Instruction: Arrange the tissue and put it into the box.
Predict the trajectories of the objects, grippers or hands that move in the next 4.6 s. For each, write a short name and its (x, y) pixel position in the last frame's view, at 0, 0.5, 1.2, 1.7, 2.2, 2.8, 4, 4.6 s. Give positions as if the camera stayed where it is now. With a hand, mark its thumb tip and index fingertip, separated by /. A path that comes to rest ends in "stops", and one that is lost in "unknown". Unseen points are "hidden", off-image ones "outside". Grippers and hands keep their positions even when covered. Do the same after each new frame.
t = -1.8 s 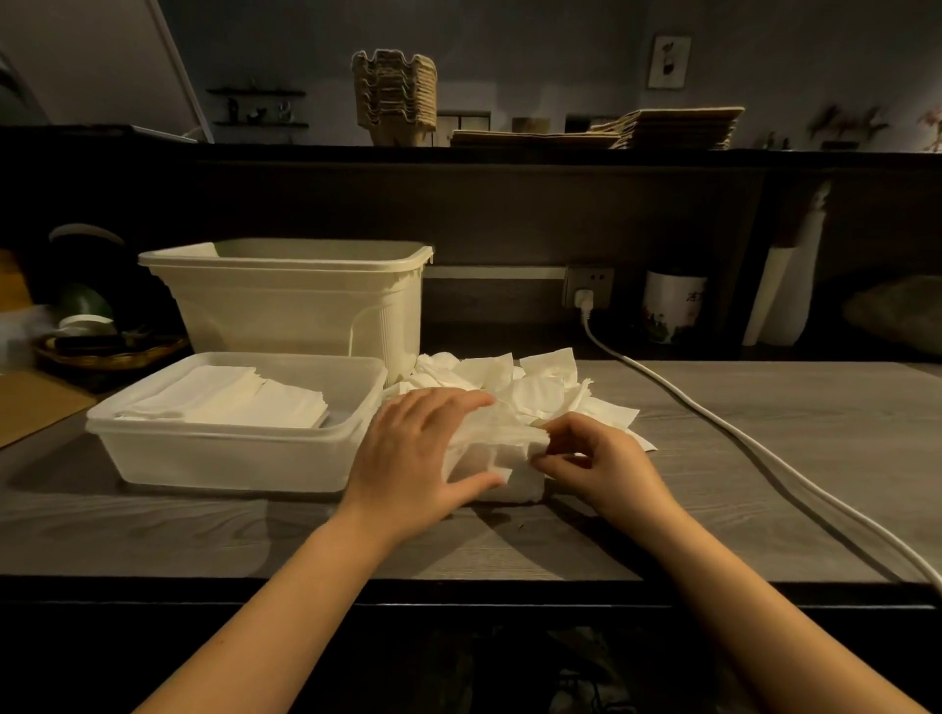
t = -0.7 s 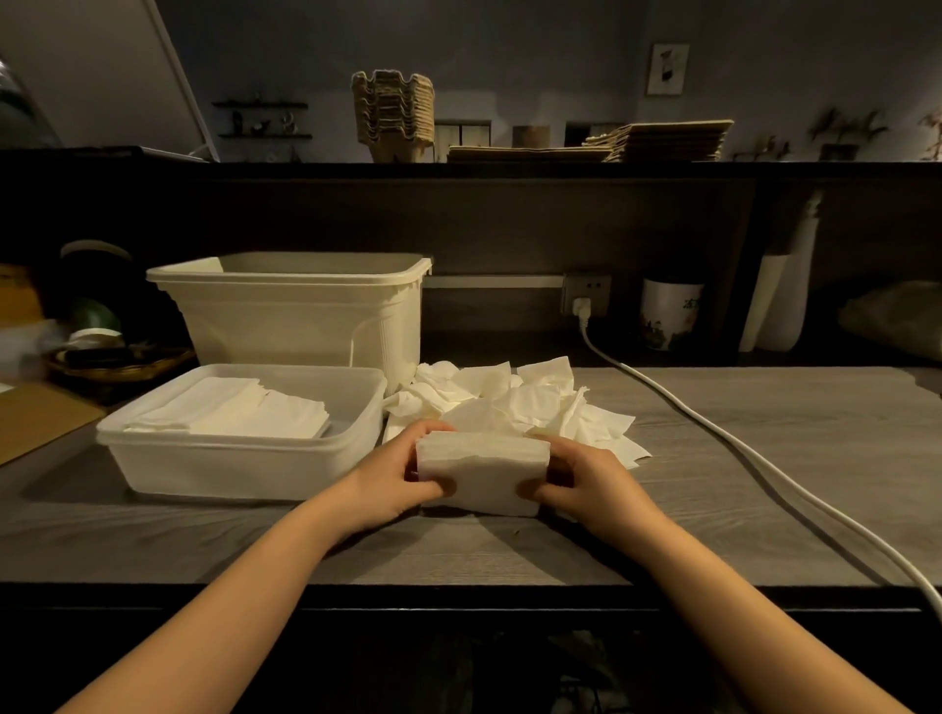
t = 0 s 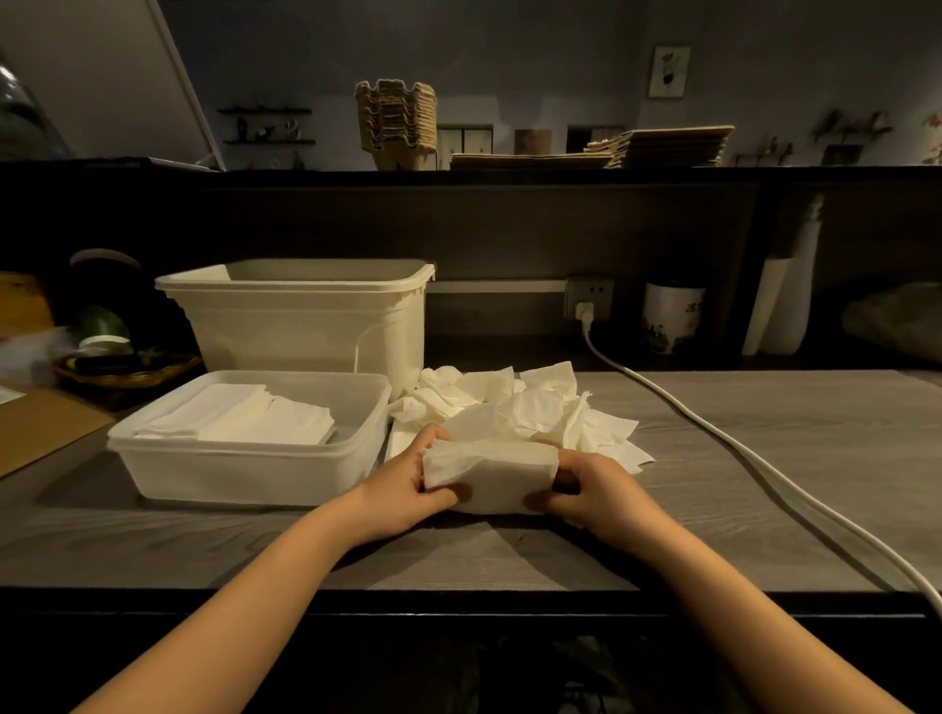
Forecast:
stack of folded white tissues: (490, 476) (438, 398) (230, 363) (214, 402) (243, 405) (280, 409) stops
bunch of creased white tissues: (511, 418) (511, 418) (511, 418) (511, 418) (511, 418) (511, 418) (511, 418) (481, 430)
left hand: (464, 489)/(464, 450) (435, 423)/(421, 385) (264, 380)/(251, 399) (224, 412)/(212, 415) (303, 422)/(314, 394) (344, 379)/(335, 374) (453, 385)/(452, 389) (455, 383)/(461, 387)
right hand: (525, 498)/(509, 461) (497, 418)/(492, 415) (341, 368)/(347, 375) (312, 398)/(311, 405) (319, 411)/(321, 408) (354, 363)/(344, 362) (469, 442)/(473, 405) (486, 422)/(488, 417)

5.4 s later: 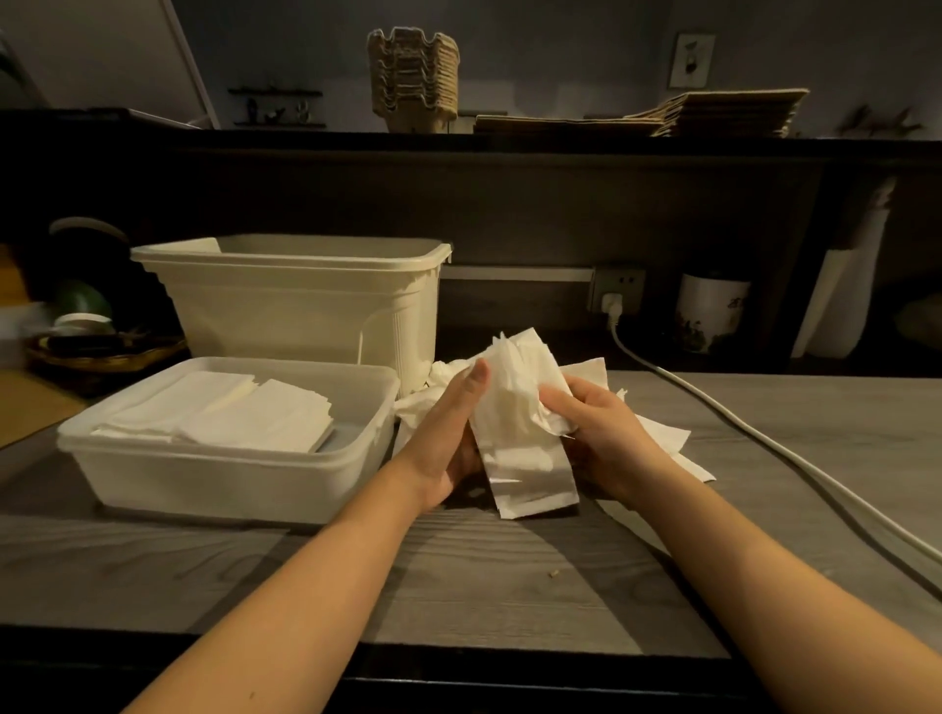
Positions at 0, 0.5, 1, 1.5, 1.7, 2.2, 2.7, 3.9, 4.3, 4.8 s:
bunch of creased white tissues: (521, 427) (528, 426) (509, 428) (505, 421) (507, 418) (511, 417) (511, 400) (532, 423) (509, 435) (519, 423)
left hand: (495, 362)/(506, 365) (536, 424)/(509, 375) (508, 420)/(499, 396) (494, 424)/(502, 401) (495, 419)/(500, 396) (494, 413)/(492, 390) (497, 389)/(502, 376) (518, 425)/(517, 394) (505, 420)/(499, 390) (505, 408)/(502, 370)
right hand: (533, 385)/(523, 387) (541, 386)/(538, 391) (515, 397)/(529, 337) (529, 389)/(548, 334) (558, 369)/(538, 368) (581, 363)/(562, 363) (536, 391)/(517, 393) (573, 370)/(544, 373) (648, 345)/(608, 340) (544, 358)/(536, 355)

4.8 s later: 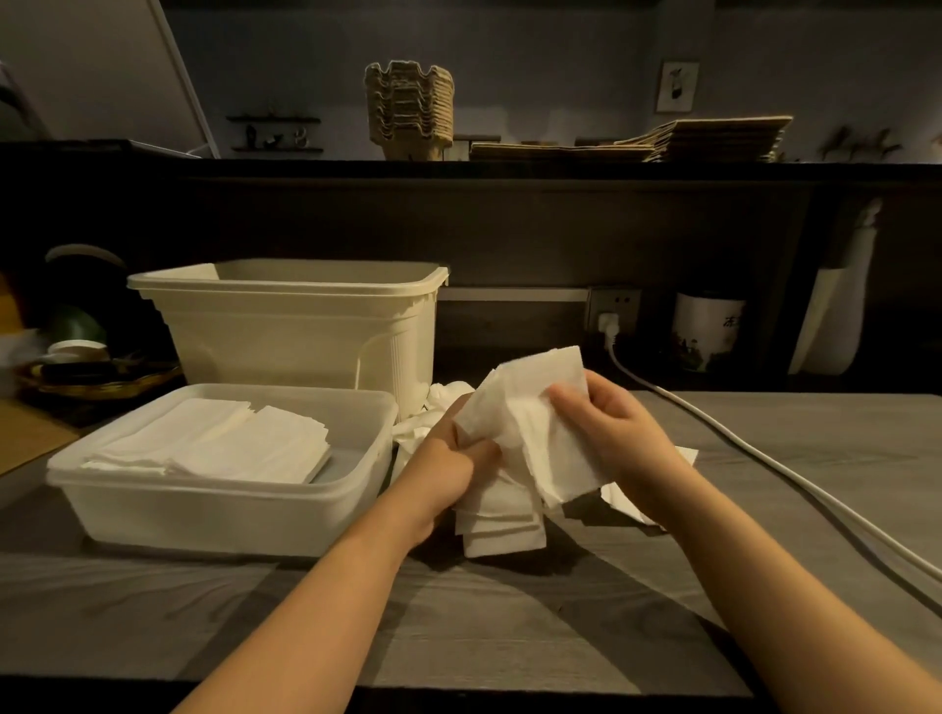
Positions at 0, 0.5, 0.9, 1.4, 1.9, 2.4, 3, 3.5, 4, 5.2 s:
bunch of creased white tissues: (520, 449) (517, 461) (524, 456) (530, 450) (504, 462) (534, 450) (514, 464) (509, 465) (513, 455) (540, 464)
left hand: (505, 433)/(502, 394) (506, 443)/(509, 413) (518, 434)/(518, 400) (491, 403)/(510, 398) (511, 421)/(497, 394) (487, 427)/(496, 398) (499, 401)/(499, 396) (488, 407)/(506, 406) (498, 420)/(508, 425) (540, 463)/(532, 391)
right hand: (544, 382)/(536, 379) (528, 409)/(518, 404) (543, 392)/(544, 350) (570, 374)/(563, 364) (648, 343)/(608, 350) (556, 390)/(533, 378) (527, 423)/(506, 408) (523, 412)/(510, 409) (631, 361)/(624, 351) (591, 376)/(574, 375)

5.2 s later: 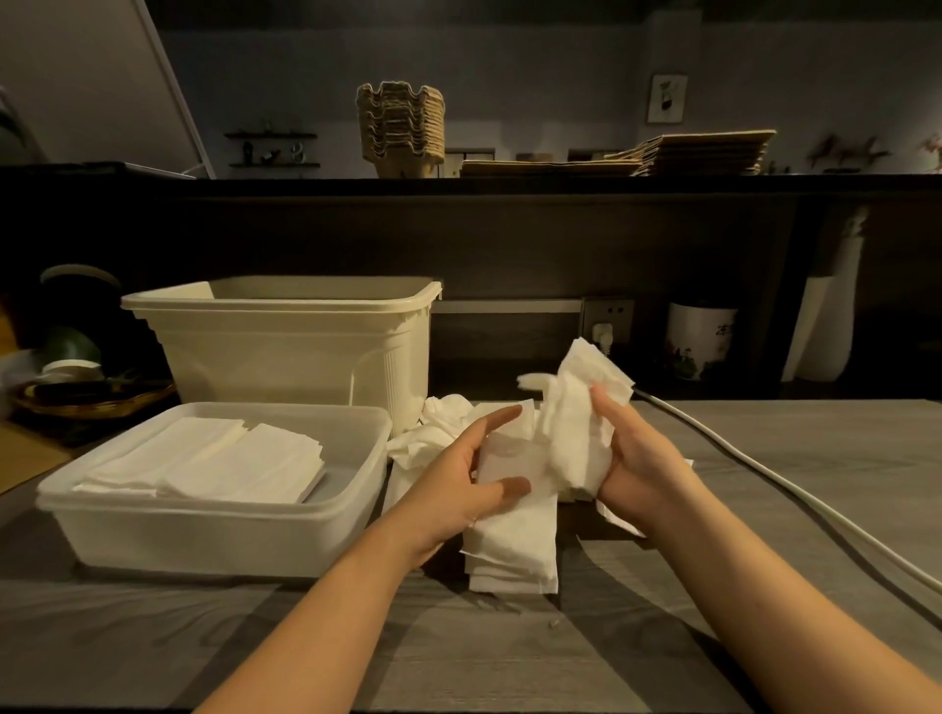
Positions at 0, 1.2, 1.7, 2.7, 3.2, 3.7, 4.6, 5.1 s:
bunch of creased white tissues: (534, 478) (514, 467) (490, 440) (524, 498) (518, 524) (513, 508) (520, 530) (523, 531)
left hand: (534, 477)/(525, 405) (500, 411)/(482, 371) (460, 408)/(440, 358) (490, 475)/(482, 432) (513, 491)/(503, 452) (506, 497)/(486, 430) (481, 464)/(494, 435) (517, 525)/(513, 472)
right hand: (583, 389)/(567, 388) (511, 418)/(526, 384) (493, 446)/(499, 431) (549, 482)/(556, 466) (523, 534)/(519, 479) (542, 518)/(546, 487) (520, 555)/(509, 528) (530, 532)/(533, 527)

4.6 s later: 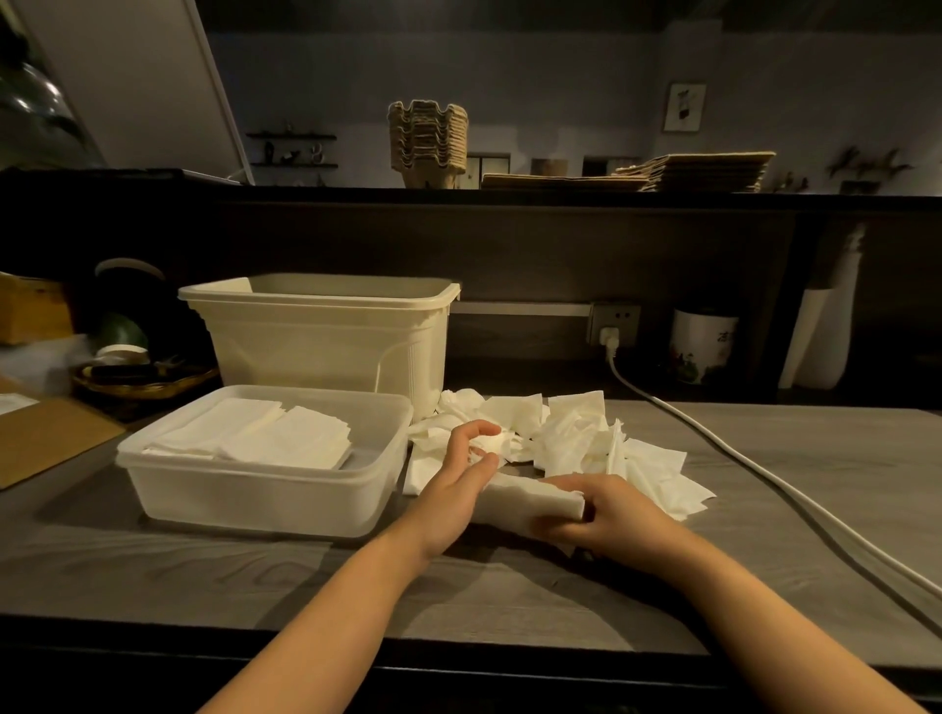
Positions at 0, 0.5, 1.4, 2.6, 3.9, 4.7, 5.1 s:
bunch of creased white tissues: (527, 502) (529, 503) (533, 498) (538, 497) (527, 496) (529, 480) (529, 452)
left hand: (494, 444)/(507, 420) (524, 498)/(522, 452) (513, 465)/(527, 459) (523, 485)/(531, 418) (517, 502)/(498, 449) (498, 470)/(498, 444) (501, 449)/(499, 426)
right hand: (526, 524)/(518, 499) (535, 505)/(538, 500) (550, 468)/(529, 448) (562, 473)/(527, 442) (544, 505)/(540, 475) (553, 483)/(550, 477) (539, 476)/(539, 463)

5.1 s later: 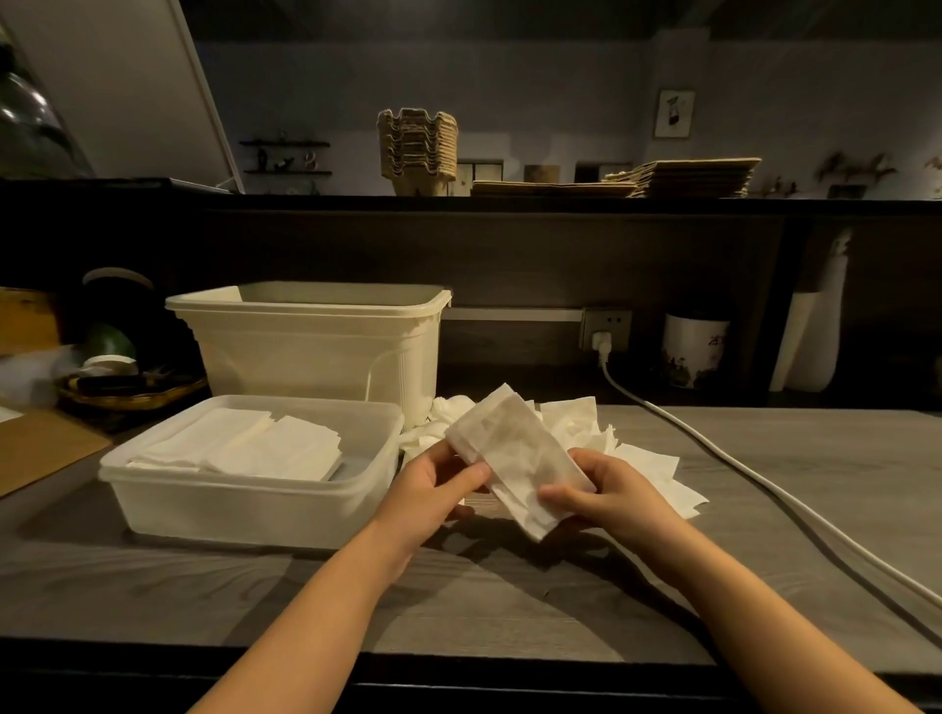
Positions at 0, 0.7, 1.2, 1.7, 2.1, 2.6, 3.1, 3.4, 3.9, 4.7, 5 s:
bunch of creased white tissues: (520, 459) (540, 468) (545, 481) (524, 463) (507, 498) (508, 501) (508, 503) (509, 490) (509, 459) (292, 410) (286, 445)
left hand: (492, 457)/(490, 434) (521, 431)/(528, 409) (561, 459)/(530, 415) (497, 463)/(487, 418) (473, 487)/(473, 444) (491, 491)/(484, 458) (493, 504)/(490, 463) (479, 477)/(483, 457) (472, 446)/(480, 439) (251, 414)/(248, 383) (222, 442)/(251, 445)
right hand: (529, 484)/(530, 471) (542, 447)/(536, 429) (550, 453)/(543, 434) (546, 461)/(552, 415) (517, 514)/(516, 455) (520, 505)/(518, 459) (529, 505)/(524, 487) (541, 485)/(540, 486) (555, 470)/(547, 473) (329, 389)/(338, 393) (306, 421)/(312, 420)

